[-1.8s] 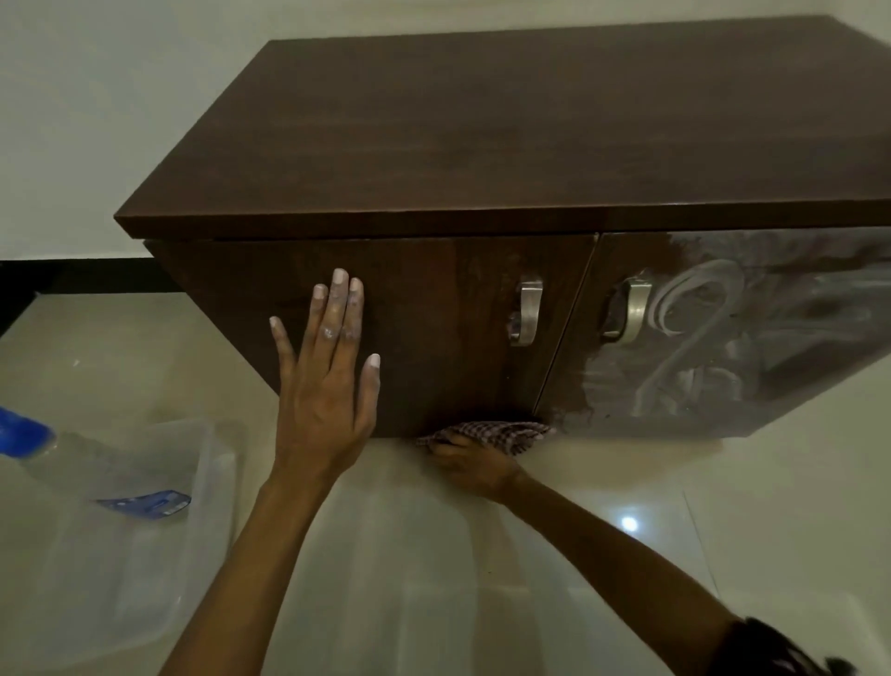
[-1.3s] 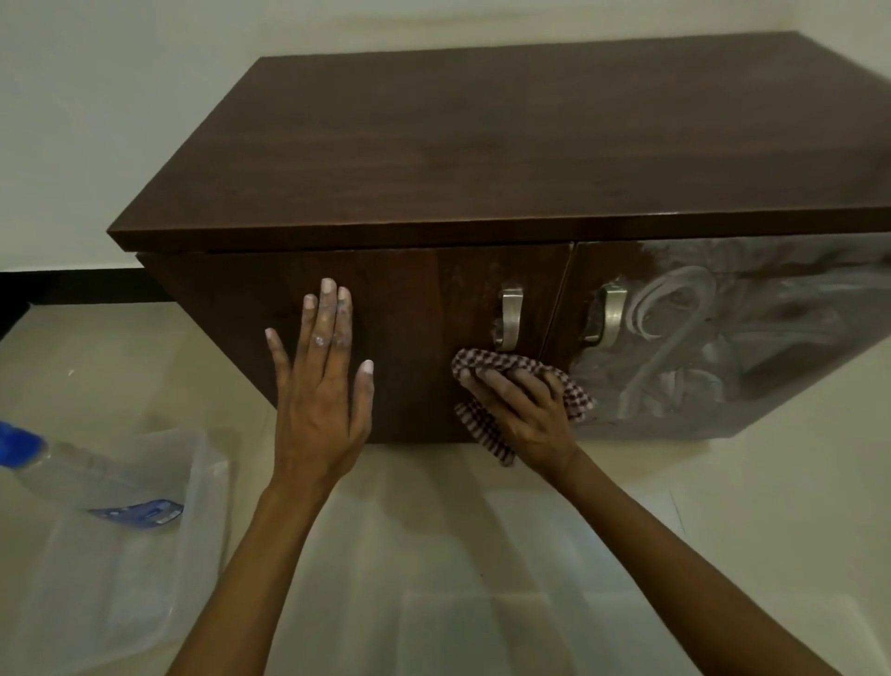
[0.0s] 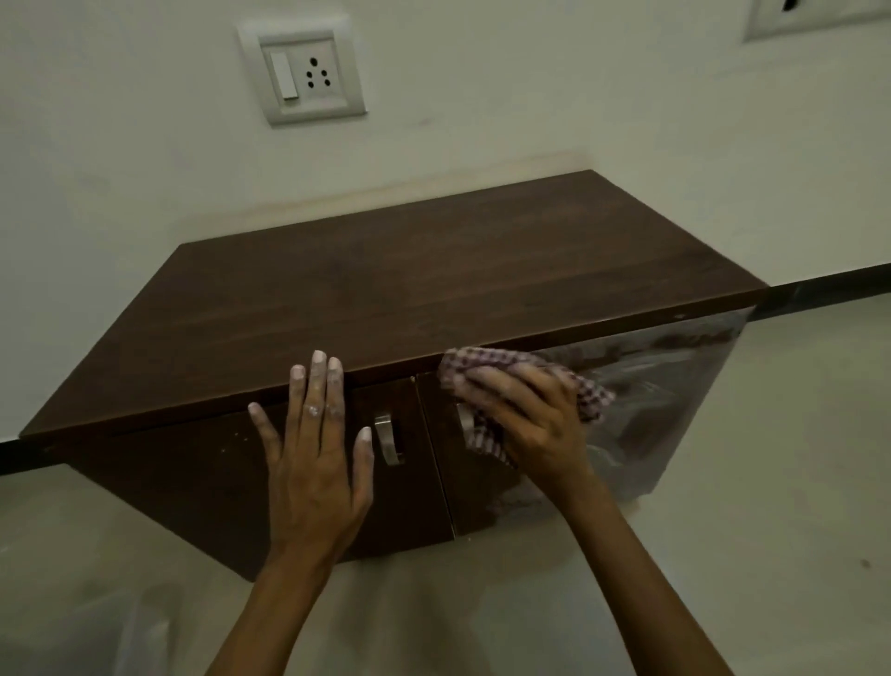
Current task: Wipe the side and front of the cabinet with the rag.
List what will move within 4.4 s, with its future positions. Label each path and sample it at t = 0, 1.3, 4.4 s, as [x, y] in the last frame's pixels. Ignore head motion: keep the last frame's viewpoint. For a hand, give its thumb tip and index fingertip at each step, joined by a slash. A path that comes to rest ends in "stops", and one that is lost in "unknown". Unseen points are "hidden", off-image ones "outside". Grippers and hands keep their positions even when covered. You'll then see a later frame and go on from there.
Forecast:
red and white checkered rag: [522, 387] [656, 351] hidden
left hand: [364, 422]/[326, 357] [474, 370]/[474, 323] [494, 368]/[510, 314]
right hand: [488, 394]/[466, 368] [641, 341]/[673, 290] unknown

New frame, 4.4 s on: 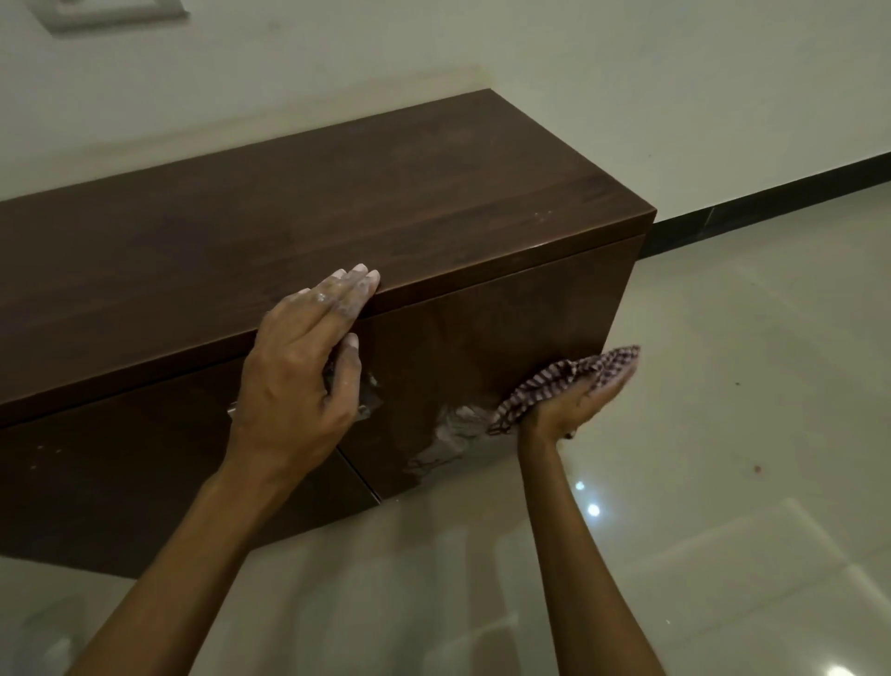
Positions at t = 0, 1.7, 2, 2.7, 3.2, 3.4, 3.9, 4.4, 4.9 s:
red and white checkered rag: hidden [456, 411] [451, 397] [435, 345] [503, 348] [403, 296] [264, 359] [411, 300] [412, 298]
left hand: [351, 334]/[367, 266] [262, 370]/[256, 297] unknown

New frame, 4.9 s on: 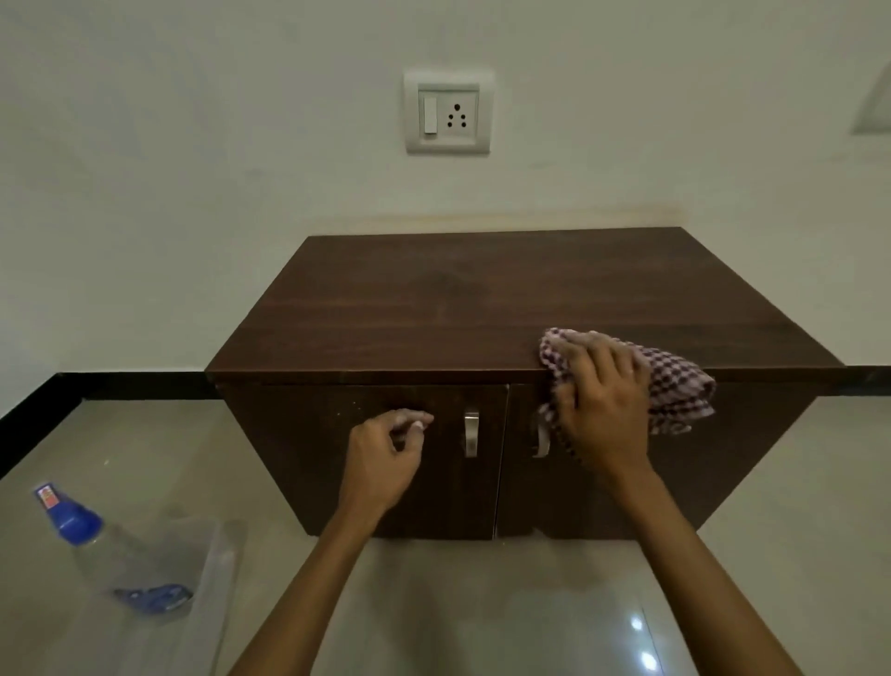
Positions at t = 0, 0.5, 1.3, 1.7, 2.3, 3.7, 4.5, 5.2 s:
red and white checkered rag: [633, 382] [536, 451] [475, 494] [470, 496] [478, 502] [489, 478] [478, 465] [513, 496]
left hand: [414, 420]/[431, 410] [421, 431]/[457, 435] [429, 422]/[465, 427] [424, 426]/[463, 432] stops
right hand: [562, 375]/[557, 336] [490, 450]/[465, 415] [488, 461]/[484, 426] [485, 449]/[478, 430] [494, 458]/[486, 432] [470, 452]/[470, 444] [470, 435]/[463, 427] [492, 477]/[487, 465]

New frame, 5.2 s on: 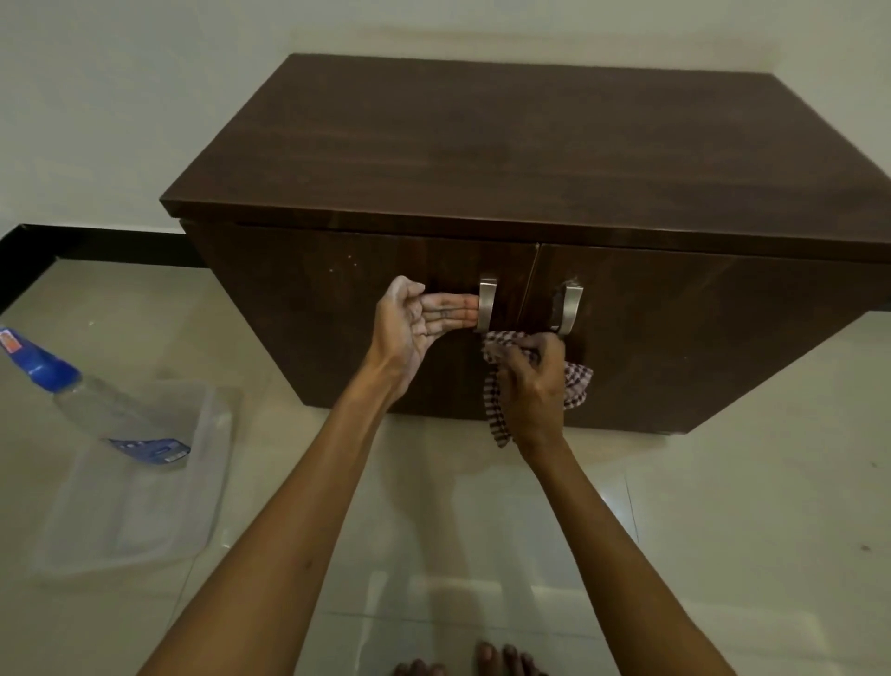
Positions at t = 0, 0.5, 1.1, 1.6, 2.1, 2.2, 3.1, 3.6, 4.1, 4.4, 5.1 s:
red and white checkered rag: [522, 376] [507, 355] [511, 336] [584, 343] [625, 325] [613, 341] [610, 332] [607, 376] stops
left hand: [418, 289]/[472, 305] [420, 291]/[474, 308] [418, 288]/[474, 305] [435, 278]/[474, 302] [522, 285]/[557, 300] [519, 287]/[559, 307] [506, 289]/[551, 309] [505, 290]/[554, 310] stops
right hand: [501, 357]/[497, 343] [512, 326]/[512, 313] [513, 298]/[506, 291] [627, 283]/[630, 261] [574, 304]/[565, 285] [600, 298]/[593, 282] [568, 311]/[558, 283] [557, 359]/[551, 347] [569, 348]/[564, 343] [594, 340]/[589, 326] [579, 344]/[587, 339]

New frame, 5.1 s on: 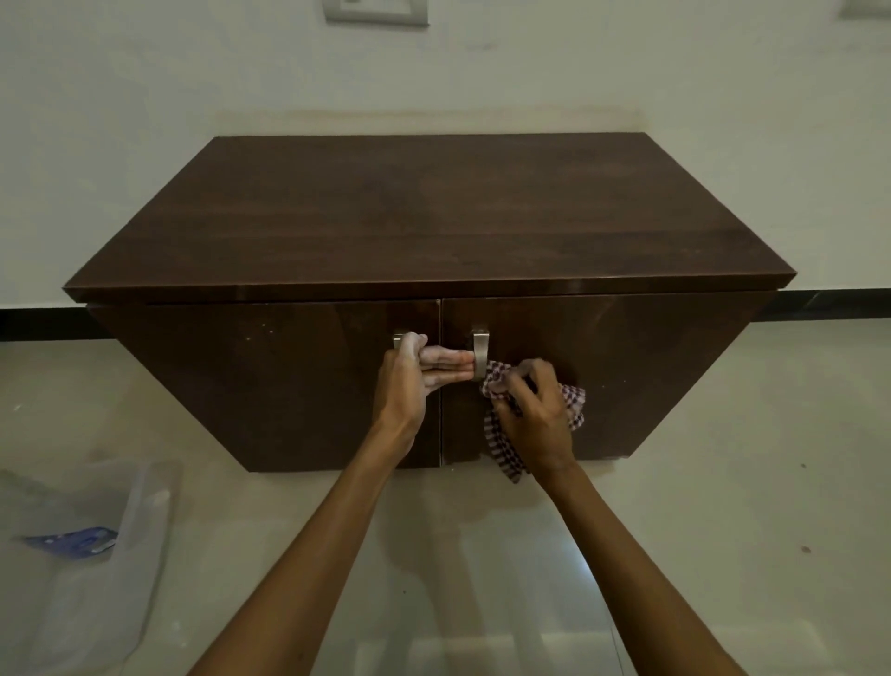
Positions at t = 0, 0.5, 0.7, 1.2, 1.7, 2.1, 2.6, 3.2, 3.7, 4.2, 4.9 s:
red and white checkered rag: [526, 411] [507, 387] [548, 383] [537, 388] [535, 377] [530, 375] [613, 349] [636, 336] [742, 284] [671, 279] [295, 258]
left hand: [419, 338]/[472, 358] [408, 332]/[456, 355] [394, 322]/[434, 341] [347, 331]/[375, 335] [366, 337]/[394, 344] [362, 340]/[389, 345] [360, 339]/[389, 345] [388, 320]/[399, 315] [363, 318]/[352, 283] [340, 307]/[343, 282] [87, 262]/[104, 248]
right hand: [499, 384]/[504, 378] [486, 355]/[487, 344] [449, 347]/[453, 334] [460, 367]/[455, 355] [461, 420]/[447, 396] [454, 423]/[442, 402] [639, 327]/[642, 297] [670, 310]/[660, 281] [658, 227]/[655, 213] [579, 247]/[584, 206] [199, 341]/[169, 263]

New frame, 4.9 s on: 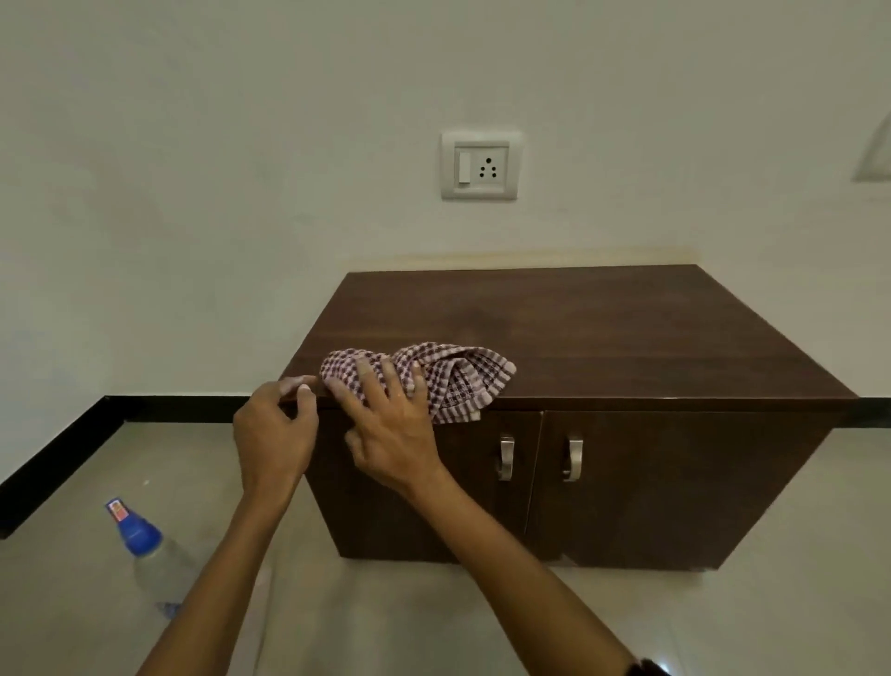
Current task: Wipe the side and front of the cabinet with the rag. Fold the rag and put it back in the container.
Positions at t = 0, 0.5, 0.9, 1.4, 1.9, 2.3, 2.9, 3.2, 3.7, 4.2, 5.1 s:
red and white checkered rag: [425, 376] [415, 482] [330, 375] [395, 468] [525, 502] [505, 556] [659, 555] [732, 507] [787, 457] [687, 436] [771, 330]
left hand: [301, 384]/[305, 372] [266, 445]/[270, 431] [253, 445]/[269, 431] [277, 468]/[289, 457] [278, 472]/[286, 462] [279, 473]/[285, 467] [389, 481]/[369, 464] [440, 487]/[416, 462] [510, 485]/[490, 448] [502, 456]/[492, 420] [577, 334]/[584, 334]
right hand: [351, 440]/[339, 381] [406, 543]/[369, 490] [269, 439]/[246, 390] [394, 521]/[358, 488] [515, 564]/[478, 507] [500, 581]/[484, 550] [639, 613]/[633, 561] [709, 521]/[672, 493] [752, 453]/[798, 418] [618, 446]/[657, 395] [801, 282]/[788, 271]

